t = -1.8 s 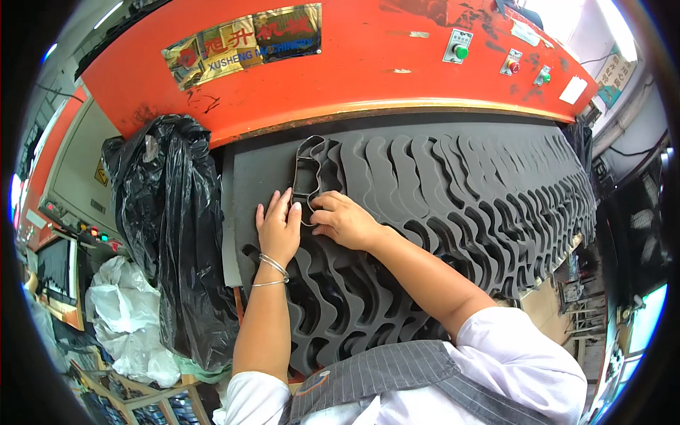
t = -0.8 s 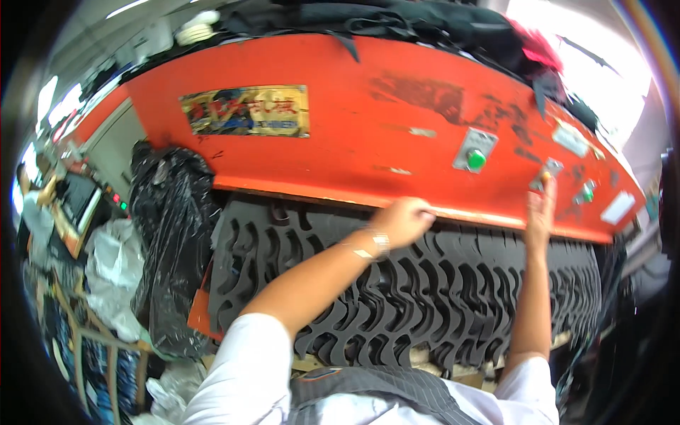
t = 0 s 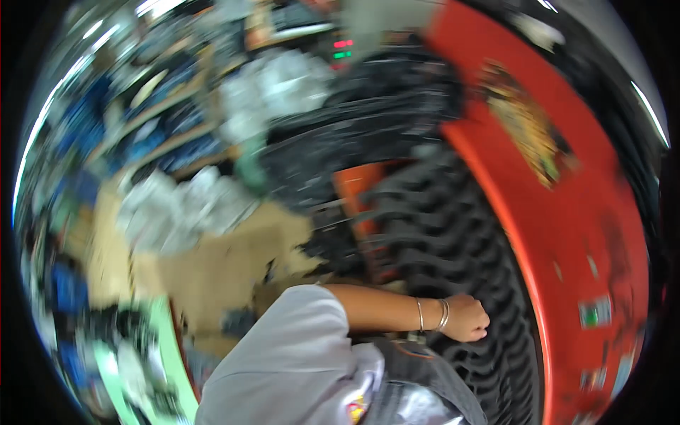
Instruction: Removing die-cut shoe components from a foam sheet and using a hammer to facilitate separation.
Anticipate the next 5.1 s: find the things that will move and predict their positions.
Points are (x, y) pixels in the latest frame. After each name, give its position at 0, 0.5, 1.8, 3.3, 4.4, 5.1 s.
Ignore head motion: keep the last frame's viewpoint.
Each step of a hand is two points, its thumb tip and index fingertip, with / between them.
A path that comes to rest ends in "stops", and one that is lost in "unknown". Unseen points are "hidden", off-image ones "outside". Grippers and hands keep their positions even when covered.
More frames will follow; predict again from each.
metal cutting die: (492, 176) (492, 176) (492, 176) (571, 187) (482, 219) (533, 229)
curved gray foam piece: hidden hidden hidden (549, 181) (446, 220) (436, 252)
left hand: (481, 333)/(469, 328) (430, 333)/(430, 303) (369, 293)/(366, 283) (482, 169)/(485, 162) (498, 216)/(496, 217) (413, 258)/(453, 247)
right hand: (593, 400)/(595, 399) (537, 325)/(551, 312) (458, 223)/(458, 225) (559, 214)/(562, 226) (444, 248)/(475, 237) (499, 218)/(512, 228)

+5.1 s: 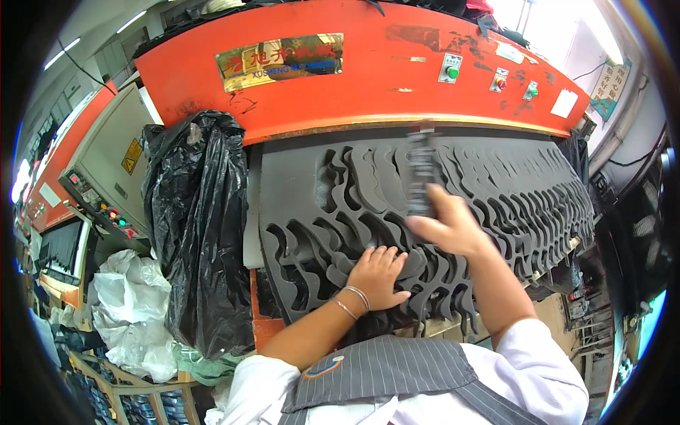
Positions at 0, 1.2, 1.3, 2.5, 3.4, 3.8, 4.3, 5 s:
metal cutting die: (422, 173) (321, 166) (323, 167) hidden hidden hidden (322, 167) (313, 191)
curved gray foam piece: (398, 266) (366, 270) (366, 270) (366, 270) (397, 212) (411, 219) stops
left hand: (403, 294)/(404, 254) (303, 188)/(297, 168) (304, 188)/(298, 167) (495, 247)/(479, 258) (432, 283)/(415, 284) (431, 284)/(414, 283) (420, 297)/(417, 293) (296, 230)/(294, 215)
right hand: (411, 223)/(416, 201) (323, 210)/(322, 188) (324, 209)/(323, 187) (567, 117)/(570, 112) (454, 236)/(451, 217) (466, 203)/(465, 197) (327, 187)/(324, 183) (320, 228)/(322, 227)

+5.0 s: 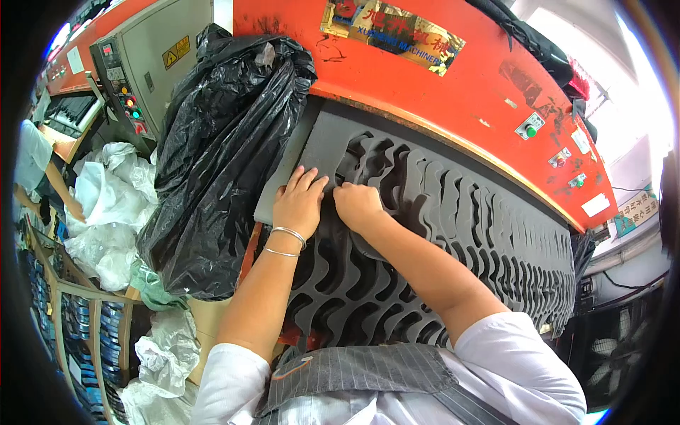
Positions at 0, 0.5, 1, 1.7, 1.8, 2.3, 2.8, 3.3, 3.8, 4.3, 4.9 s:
metal cutting die: (353, 161) (355, 157) (373, 155) (465, 240) (461, 238) (483, 243) (445, 325) (344, 149) (327, 133) (346, 132) hidden
stack of curved gray foam pieces: hidden hidden hidden hidden hidden (430, 228) (438, 319) (234, 261) (295, 177) (311, 174) (563, 200)
left hand: (320, 193)/(324, 178) (315, 191)/(295, 162) (297, 191)/(295, 165) (360, 145)/(347, 126) (359, 150)/(347, 129) (451, 234)/(432, 207) (446, 356)/(434, 321) (253, 263)/(241, 233) (301, 157)/(306, 153) (328, 161)/(325, 160) (558, 219)/(560, 196)
right hand: (344, 202)/(345, 201) (346, 199)/(347, 199) (378, 135)/(377, 135) (471, 290)/(476, 284) (459, 293)/(465, 286) (476, 287)/(484, 250) (446, 364)/(439, 349) (340, 164)/(351, 171) (318, 193)/(322, 151) (325, 184)/(331, 151) (598, 201)/(600, 199)

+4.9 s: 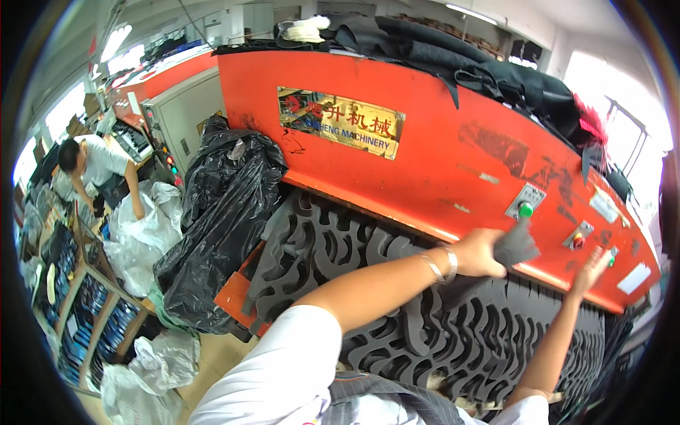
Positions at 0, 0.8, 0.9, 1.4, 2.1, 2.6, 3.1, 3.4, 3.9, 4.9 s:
stack of curved gray foam pieces: (510, 250) (400, 329) (373, 339) (354, 359) (335, 342) (347, 321) (344, 327) (345, 342) (364, 320) (348, 360)
left hand: (499, 272)/(510, 246) (393, 353)/(390, 342) (369, 356)/(365, 345) (353, 371)/(350, 351) (335, 357)/(334, 336) (339, 338)/(342, 320) (334, 346)/(338, 331) (342, 356)/(340, 340) (376, 330)/(373, 311) (354, 363)/(348, 347)
right hand: (598, 250)/(605, 247) (609, 252)/(611, 266) (605, 253)/(607, 266) (579, 243)/(593, 234) (461, 277)/(465, 270) (552, 410)/(553, 407) (545, 356)/(543, 354) (548, 334)/(548, 333) (558, 379)/(557, 380) (570, 400)/(578, 396)

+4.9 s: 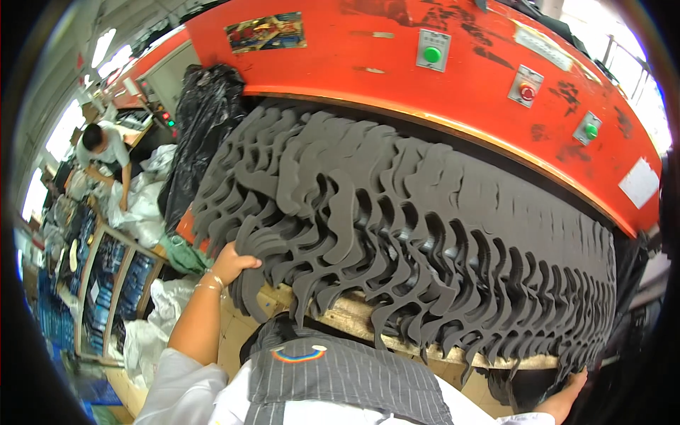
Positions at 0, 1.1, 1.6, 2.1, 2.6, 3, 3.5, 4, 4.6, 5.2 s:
green and yellow hammer: hidden (535, 396) (216, 81) (212, 76) (239, 136) (224, 51) (223, 74) (237, 150) (240, 157) outside
stack of curved gray foam pieces: (255, 260) (198, 194) (203, 186) (205, 187) (208, 187) (206, 186) (207, 179) (207, 181) (206, 186) (208, 189)
left hand: (257, 262)/(259, 247) (191, 204)/(206, 184) (201, 180)/(213, 165) (203, 180)/(212, 171) stops
right hand: (577, 368)/(586, 365) outside (180, 138)/(193, 139) (184, 119)/(190, 122) (220, 171)/(230, 177) (198, 115)/(211, 108) (199, 115)/(208, 122) (225, 178)/(240, 181) (233, 184)/(245, 177) outside

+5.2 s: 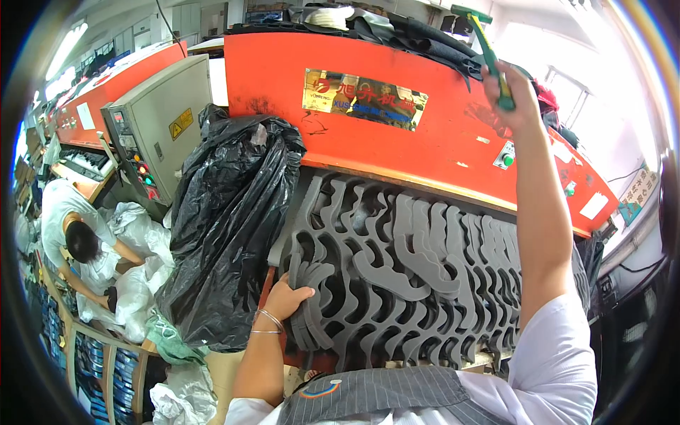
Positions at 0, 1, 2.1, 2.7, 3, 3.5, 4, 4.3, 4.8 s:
metal cutting die: (319, 202) (319, 202) (330, 214) (381, 226) (355, 270) (430, 283) (519, 293) (507, 287) (509, 298)
green and yellow hammer: (487, 55) (478, 68) (478, 68) (478, 68) (478, 68) (478, 68) (478, 68) (478, 68) hidden
stack of curved gray foam pieces: (308, 301) (301, 288) (305, 296) (268, 293) (329, 287) (422, 307) (358, 218) (327, 193) (335, 192)
left hand: (310, 290)/(302, 277) (302, 285)/(296, 274) (299, 297)/(291, 283) (270, 294)/(264, 267) (337, 302)/(353, 263) (436, 324)/(433, 302) (366, 200)/(365, 202) (337, 177)/(330, 179) (346, 187)/(333, 184)
right hand: (495, 65)/(489, 68) (333, 149)/(332, 151) (318, 217)/(325, 210) (375, 249)/(383, 215) (357, 316)/(359, 283) (424, 339)/(427, 318) (511, 319)/(517, 308) (490, 291)/(503, 270) (445, 264)/(471, 233)

